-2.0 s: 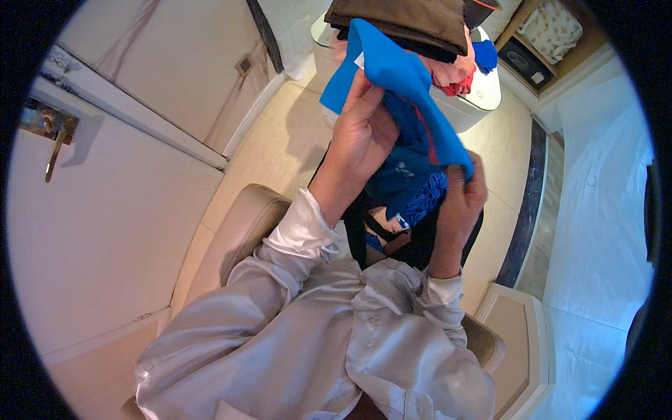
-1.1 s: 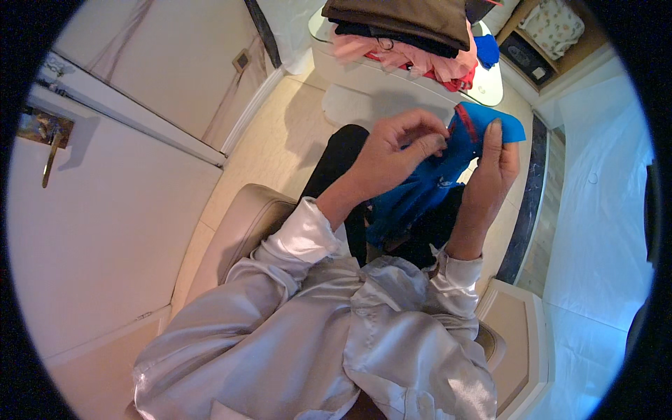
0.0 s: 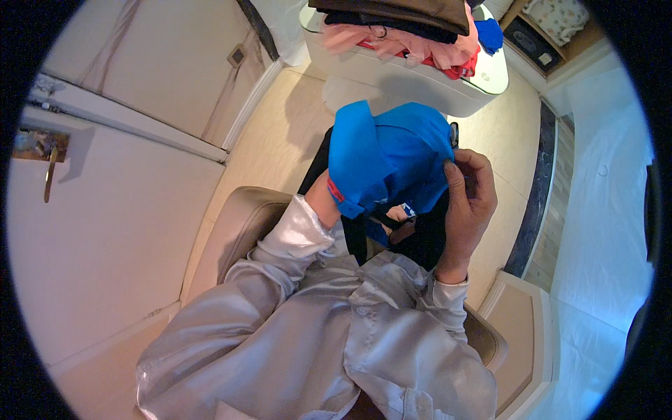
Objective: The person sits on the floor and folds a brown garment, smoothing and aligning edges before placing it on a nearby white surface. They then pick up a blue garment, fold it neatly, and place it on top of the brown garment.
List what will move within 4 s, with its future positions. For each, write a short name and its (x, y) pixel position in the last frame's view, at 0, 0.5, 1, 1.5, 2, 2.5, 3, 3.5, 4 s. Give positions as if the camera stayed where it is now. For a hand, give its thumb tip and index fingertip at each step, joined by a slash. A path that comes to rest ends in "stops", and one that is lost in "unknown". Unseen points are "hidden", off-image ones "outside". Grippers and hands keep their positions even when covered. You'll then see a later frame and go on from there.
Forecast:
blue polo shirt: (394, 157) (397, 161) (407, 168) (407, 171) (417, 180) (433, 172) (457, 154) (447, 177) (437, 200)
left hand: (414, 154)/(425, 145) (426, 162)/(439, 153) (409, 148)/(423, 143) (425, 159)/(439, 155) (409, 157)/(424, 154) (381, 81)/(419, 90) (461, 64)/(472, 47) (506, 109)/(511, 77) (482, 143)/(497, 114)
right hand: (448, 164)/(454, 158) (428, 173)/(449, 157) (472, 175)/(483, 156) (468, 175)/(476, 156) (477, 174)/(479, 171) (519, 150)/(509, 147) (530, 128)/(536, 123) (501, 113)/(521, 81) (506, 128)/(508, 111)

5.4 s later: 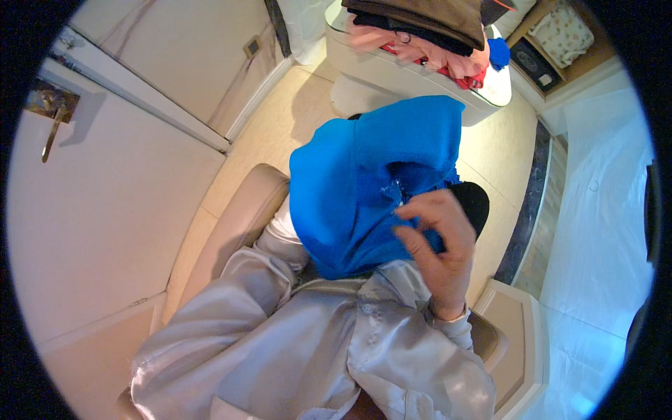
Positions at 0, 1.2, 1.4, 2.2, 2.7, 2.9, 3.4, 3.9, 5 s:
blue polo shirt: (373, 178) (415, 193) (432, 188) (451, 208) (449, 206) (448, 202) (426, 202) (427, 227) (429, 203)
left hand: (442, 167)/(436, 160) (423, 183)/(434, 159) (384, 156)/(391, 147) (456, 187)/(472, 159) (437, 166)/(454, 157) (441, 161)/(453, 153) (444, 165)/(441, 171) (455, 211)/(456, 214) (436, 179)/(441, 176)
right hand: (398, 230)/(403, 215) (486, 189)/(492, 190) (501, 191)/(504, 192) (492, 197)/(498, 190) (489, 189)/(493, 185) (486, 187)/(490, 184) (479, 184)/(481, 176) (479, 173)/(481, 171) (449, 189)/(453, 185)

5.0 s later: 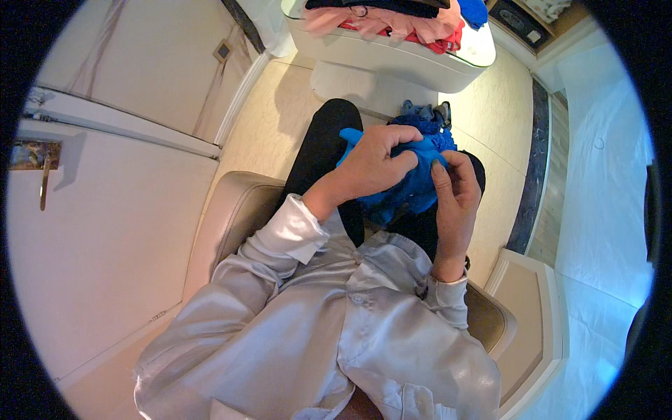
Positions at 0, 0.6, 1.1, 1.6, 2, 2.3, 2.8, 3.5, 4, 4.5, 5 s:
blue polo shirt: (410, 184) (394, 197) (379, 171) (352, 134) (350, 132) (353, 144) (346, 168) (333, 167) (319, 171) (333, 177) (332, 181)
left hand: (412, 157)/(419, 152) (410, 169)/(423, 167) (376, 129)/(392, 104) (304, 76)/(309, 58) (308, 86)/(313, 75) (309, 115)/(314, 100) (312, 218)/(318, 191) (312, 229)/(322, 203) (329, 236)/(336, 221) (329, 236)/(337, 223) (324, 239)/(334, 214)
right hand: (430, 166)/(435, 160) (419, 178)/(422, 169) (408, 176)/(419, 163) (394, 156)/(396, 146) (401, 131)/(404, 125) (395, 140)/(397, 136) (385, 153)/(389, 132) (381, 128)/(377, 120) (329, 127)/(330, 118) (391, 163)/(391, 167) (386, 194)/(395, 195)

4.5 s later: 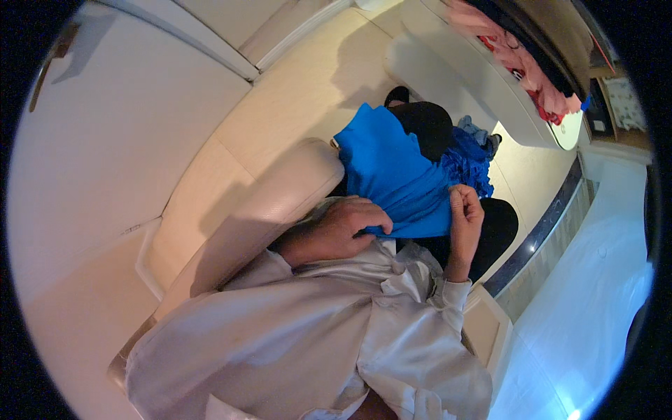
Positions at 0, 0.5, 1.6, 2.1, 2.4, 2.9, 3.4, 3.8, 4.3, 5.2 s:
left hand: (371, 238)/(386, 230) (364, 237)/(386, 218) (344, 208)/(378, 210) (346, 211)/(370, 220) (349, 208)/(383, 200) (351, 200)/(382, 189) (350, 201)/(378, 192) (351, 203)/(371, 191) (360, 201)/(377, 172) (371, 205)/(374, 192)
right hand: (453, 191)/(450, 194) (430, 212)/(437, 216) (424, 237)/(424, 231) (428, 194)/(435, 180) (455, 187)/(460, 185) (425, 210)/(429, 196) (457, 191)/(461, 184) (454, 157)/(462, 148) (401, 230)/(410, 210) (440, 145)/(446, 138)

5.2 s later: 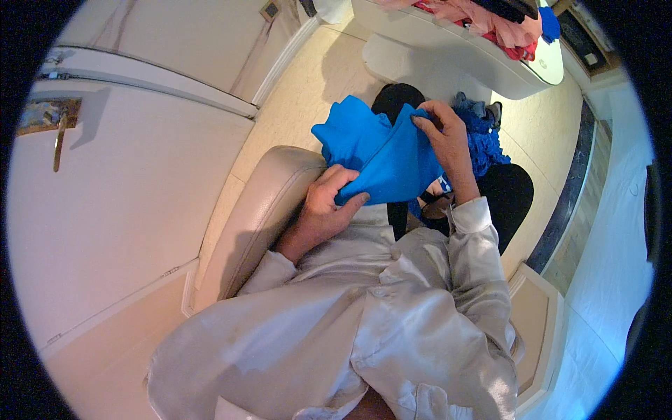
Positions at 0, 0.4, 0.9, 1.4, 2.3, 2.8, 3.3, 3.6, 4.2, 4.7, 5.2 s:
blue polo shirt: (380, 155) (377, 155) (386, 159) (444, 153) (498, 140) (480, 172) (463, 181) (430, 182) (487, 173) (485, 184) (490, 143)
left hand: (363, 195)/(361, 181) (365, 195)/(359, 180) (367, 195)/(362, 181) (386, 141)/(386, 134) (453, 103)/(460, 86) (476, 137)/(489, 129) (488, 144)/(492, 137) (489, 138)/(484, 131) (462, 110)/(453, 105) (461, 123)/(465, 139) (450, 44)/(447, 44)
right hand: (417, 120)/(421, 112) (408, 124)/(414, 115) (444, 125)/(452, 122) (526, 155)/(537, 157) (588, 156)/(584, 147) (529, 154)/(555, 124) (485, 161)/(496, 128) (456, 170)/(497, 113) (528, 152)/(522, 132) (530, 192)/(530, 166) (551, 167)/(552, 155)

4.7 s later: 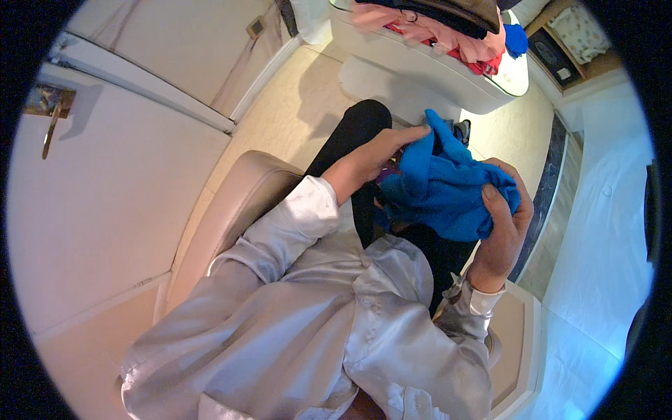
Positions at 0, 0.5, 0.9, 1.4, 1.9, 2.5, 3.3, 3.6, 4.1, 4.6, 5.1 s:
blue polo shirt: (446, 187) (449, 149) (440, 148) (424, 166) (422, 172) (446, 138) (333, 144) (342, 146) (348, 154) (345, 151) (331, 130)
left hand: (423, 134)/(428, 149) (414, 61)/(410, 61) (387, 55)/(385, 41) (390, 121)/(380, 95) (361, 108)/(368, 103) outside (234, 99)/(240, 97) (265, 116)/(266, 109) (331, 126)/(333, 116) (331, 126)/(327, 124) (333, 199)/(363, 164)
right hand: (486, 186)/(487, 164) (509, 165)/(511, 154) (496, 180)/(501, 174) (471, 196)/(475, 190) (478, 196)/(480, 190) (498, 177)/(505, 176) (319, 212)/(314, 197) (320, 212)/(314, 198) (329, 221)/(325, 209) (325, 210)/(320, 198) (349, 150)/(352, 141)

